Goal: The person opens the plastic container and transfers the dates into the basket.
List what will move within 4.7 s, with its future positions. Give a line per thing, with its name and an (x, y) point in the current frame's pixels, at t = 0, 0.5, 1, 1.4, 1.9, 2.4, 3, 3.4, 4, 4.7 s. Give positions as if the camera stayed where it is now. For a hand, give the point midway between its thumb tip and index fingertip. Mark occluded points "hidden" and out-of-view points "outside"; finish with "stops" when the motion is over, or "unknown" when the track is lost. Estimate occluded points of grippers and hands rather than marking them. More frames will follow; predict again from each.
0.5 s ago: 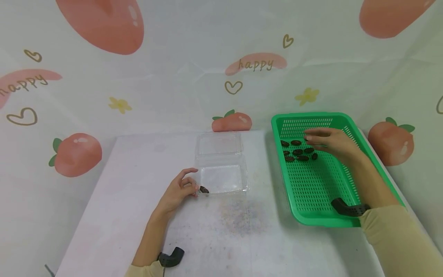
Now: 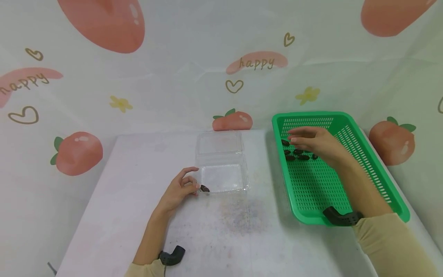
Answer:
dark brown date: (205, 189) (205, 189) (205, 189) (205, 189) (205, 189) (205, 189) (203, 188) (202, 188) (207, 178) (224, 164)
right hand: (290, 136) (266, 146) (244, 153) (228, 168) (213, 176) (208, 181) (202, 189) (200, 191) (205, 179) (223, 164)

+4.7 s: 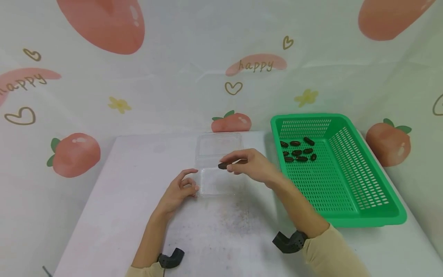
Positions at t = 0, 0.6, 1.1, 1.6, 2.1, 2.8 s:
dark brown date: (224, 165) (264, 153) (289, 153) (295, 159) (293, 165) (292, 167)
right hand: (223, 165) (264, 153) (292, 153) (298, 159) (297, 165) (299, 165)

